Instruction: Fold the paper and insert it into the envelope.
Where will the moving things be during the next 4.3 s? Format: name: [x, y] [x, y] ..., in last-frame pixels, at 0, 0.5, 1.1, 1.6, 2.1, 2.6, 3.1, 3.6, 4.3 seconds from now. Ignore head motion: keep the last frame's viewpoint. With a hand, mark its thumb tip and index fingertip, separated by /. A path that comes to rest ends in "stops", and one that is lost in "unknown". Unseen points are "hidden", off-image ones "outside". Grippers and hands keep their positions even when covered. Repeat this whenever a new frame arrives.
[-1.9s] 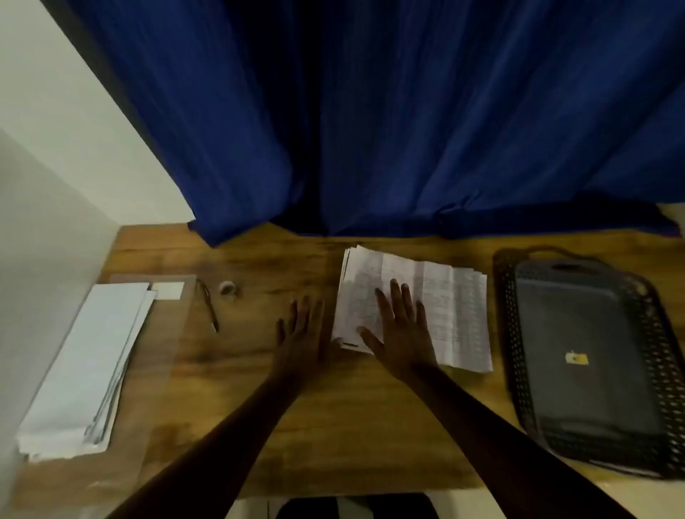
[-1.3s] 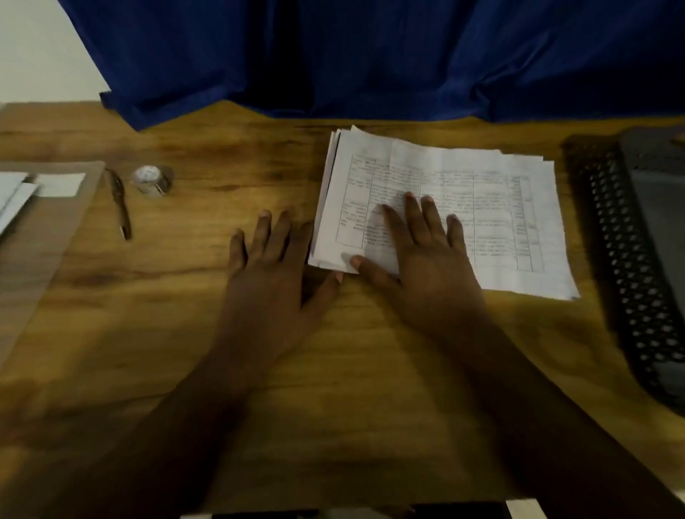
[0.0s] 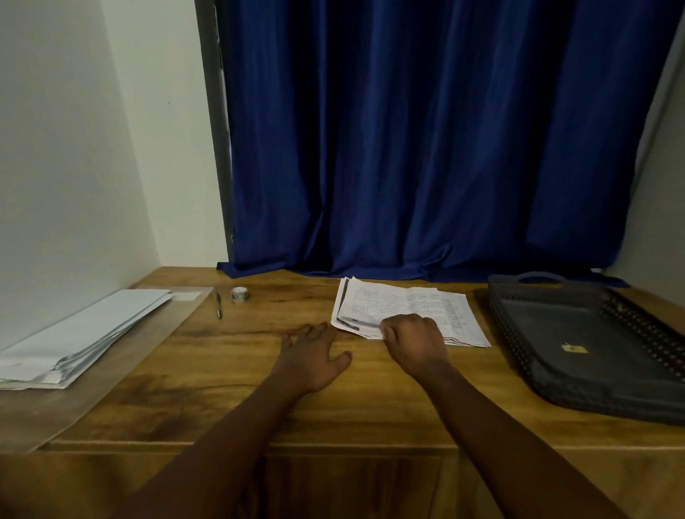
printed white paper sheet: [411, 310] [415, 309] [363, 382] [371, 380] [360, 384] [365, 384] [362, 380] [367, 386] [331, 389]
left hand: [350, 351]/[337, 321] [339, 335]/[321, 312] [275, 342]/[280, 341] [331, 379]/[326, 348] [309, 376]/[295, 344] [310, 378]/[293, 345] [309, 379]/[295, 346] [354, 390]/[353, 356] [310, 335]/[318, 325]
right hand: [387, 325]/[390, 340] [394, 324]/[393, 323] [316, 444]/[318, 431] [337, 368]/[342, 357] [409, 363]/[445, 346] [426, 369]/[432, 371] [440, 368]/[447, 385] [433, 368]/[442, 389] [391, 336]/[367, 349]

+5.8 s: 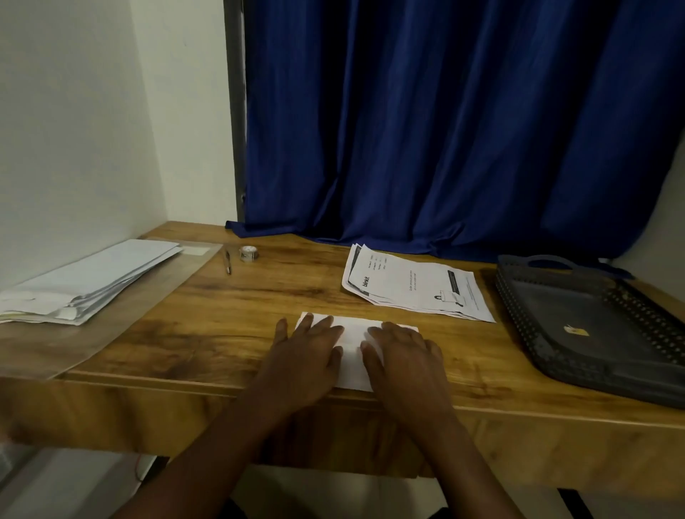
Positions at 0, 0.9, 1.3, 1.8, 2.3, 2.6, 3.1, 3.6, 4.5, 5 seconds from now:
printed white paper sheet: [355, 351] [354, 349] [360, 352] [360, 365] [371, 348] [370, 349] [365, 334] [368, 343] stops
left hand: [338, 347]/[343, 321] [346, 358]/[346, 323] [362, 376]/[345, 329] [301, 394]/[316, 363] [323, 352]/[323, 326] [322, 359]/[327, 352] [321, 319]/[314, 297] [324, 336]/[329, 321] [328, 340]/[337, 316] [365, 362]/[350, 323]
right hand: [365, 342]/[368, 325] [357, 351]/[355, 331] [368, 392]/[375, 344] [405, 406]/[391, 367] [410, 356]/[414, 321] [410, 374]/[408, 344] [414, 333]/[427, 307] [408, 342]/[416, 319] [374, 352]/[388, 322] [374, 353]/[388, 323]

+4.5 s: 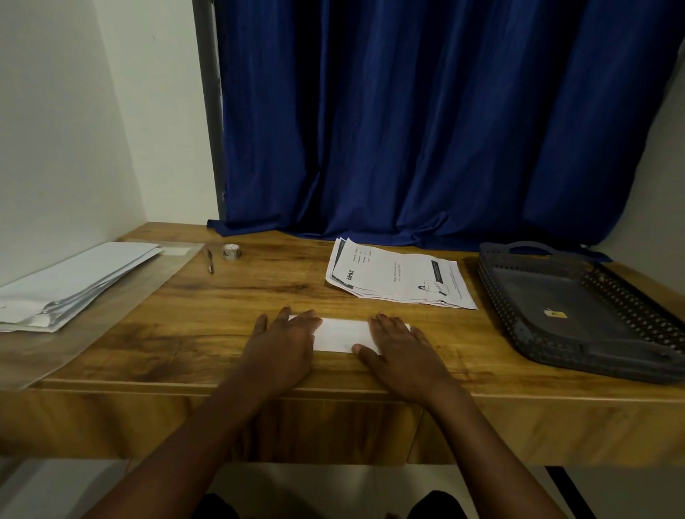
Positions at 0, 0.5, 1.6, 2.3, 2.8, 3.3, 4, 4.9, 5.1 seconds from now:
printed white paper sheet: [347, 335] [349, 335] [300, 370] [290, 363] [313, 356] [314, 355] [313, 355] [408, 352] [439, 350]
white envelope: [71, 277] [71, 277] [71, 277] [71, 277] [71, 277] [83, 265] [60, 245] [291, 334] [324, 344]
left hand: [312, 334]/[320, 310] [349, 355]/[333, 317] [268, 348]/[269, 346] [190, 312]/[190, 288] [85, 287]/[60, 275] [77, 282]/[46, 298] [25, 250]/[28, 248] [305, 360]/[309, 355] [326, 393]/[331, 389]
right hand: [358, 344]/[372, 313] [357, 345]/[372, 315] [328, 369]/[330, 352] [275, 332]/[276, 325] [302, 319]/[313, 303] [302, 320]/[311, 304] [302, 318]/[313, 303] [401, 317]/[394, 300] [432, 316]/[439, 290]

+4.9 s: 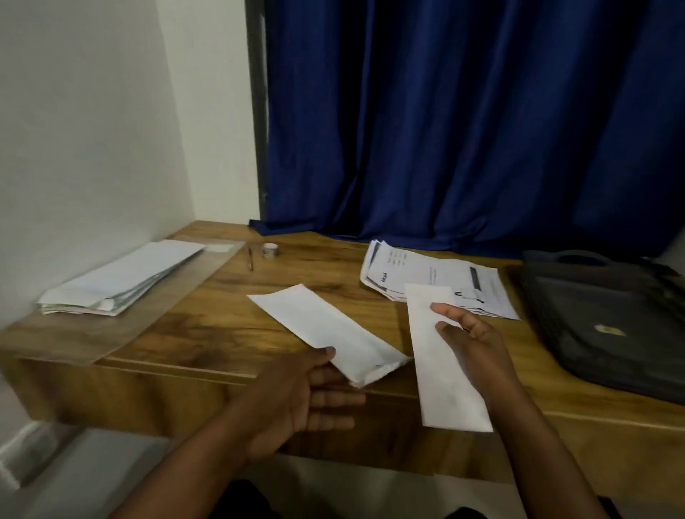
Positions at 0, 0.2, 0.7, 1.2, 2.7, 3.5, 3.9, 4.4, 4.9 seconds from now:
printed white paper sheet: [444, 358] [477, 359] [492, 352] [478, 358] [426, 387] [424, 374] [469, 332] [461, 339] [425, 324]
white envelope: [327, 332] [359, 344] [355, 343] [344, 339] [325, 316] [311, 317] [307, 313] [300, 311] [298, 311]
left hand: [340, 358]/[344, 354] [360, 392]/[365, 389] [430, 354]/[428, 321] [399, 317]/[401, 310] [401, 306]/[391, 256] [384, 355]/[386, 280] [385, 343]/[375, 270] [381, 350]/[379, 273] [380, 352]/[380, 278]
right hand: [438, 322]/[431, 304] [471, 323]/[479, 297] [493, 320]/[499, 297] [478, 326]/[464, 316] [398, 318]/[396, 326] [412, 319]/[410, 317] [452, 300]/[453, 284] [433, 317]/[430, 298] [384, 303]/[401, 267]

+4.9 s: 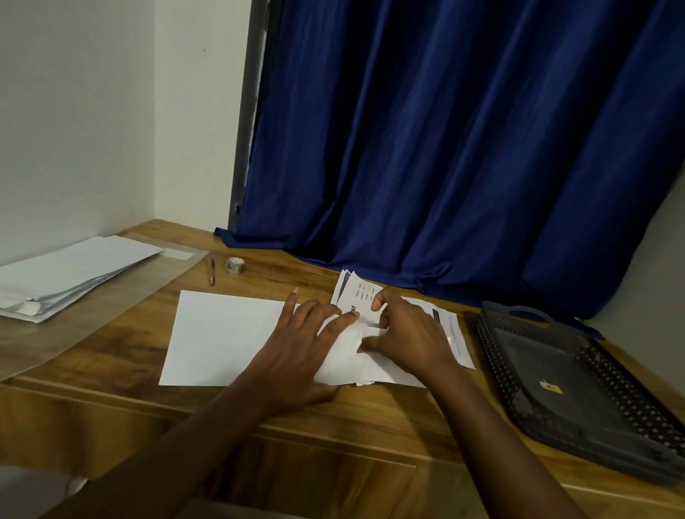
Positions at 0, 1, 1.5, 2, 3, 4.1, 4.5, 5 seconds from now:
white envelope: [261, 341] [268, 346] [265, 344] [271, 361] [269, 364] [302, 376] [302, 385] [303, 383]
left hand: [342, 393]/[352, 316] [347, 395]/[351, 320] [345, 394]/[356, 322] [340, 375]/[348, 346] [339, 374]/[344, 345] [239, 329]/[227, 297] [256, 359]/[260, 331] [260, 360]/[257, 328]
right hand: [352, 342]/[374, 307] [363, 354]/[360, 360] [347, 367]/[339, 363] [389, 370]/[385, 365] [329, 443]/[348, 368] [384, 371]/[397, 354] [382, 378]/[378, 383] [361, 394]/[374, 358]

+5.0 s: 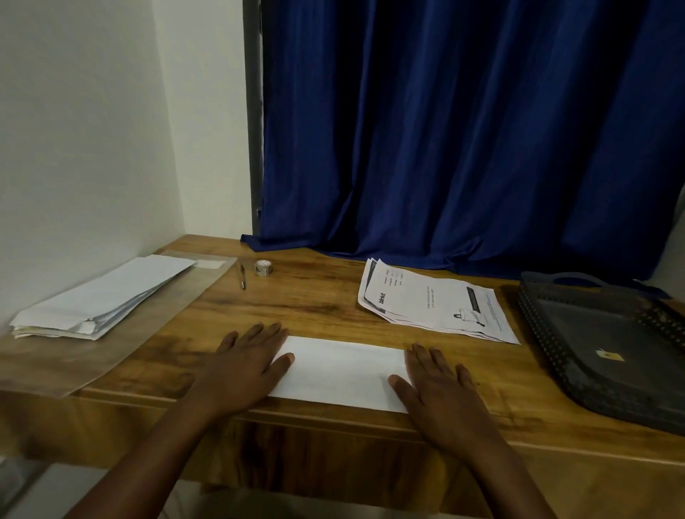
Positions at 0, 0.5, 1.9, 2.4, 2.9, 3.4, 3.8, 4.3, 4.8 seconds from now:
small roll of clear tape: [263, 268] [266, 266] [347, 343] [356, 348] [362, 354] [362, 355] [362, 355] [362, 361] [356, 356]
left hand: [293, 353]/[288, 325] [272, 272]/[258, 252] [358, 357]/[346, 314] [367, 370]/[356, 318] [356, 372]/[358, 324] [358, 371]/[358, 326] [362, 373]/[359, 324] [372, 376]/[362, 327] [358, 366]/[353, 319]
right hand: [396, 378]/[408, 342] [406, 375]/[405, 339] [393, 357]/[404, 331] [370, 361]/[369, 339] [372, 365]/[375, 348] [377, 361]/[374, 353] [378, 363]/[373, 353] [379, 371]/[375, 365] [386, 362]/[383, 361]

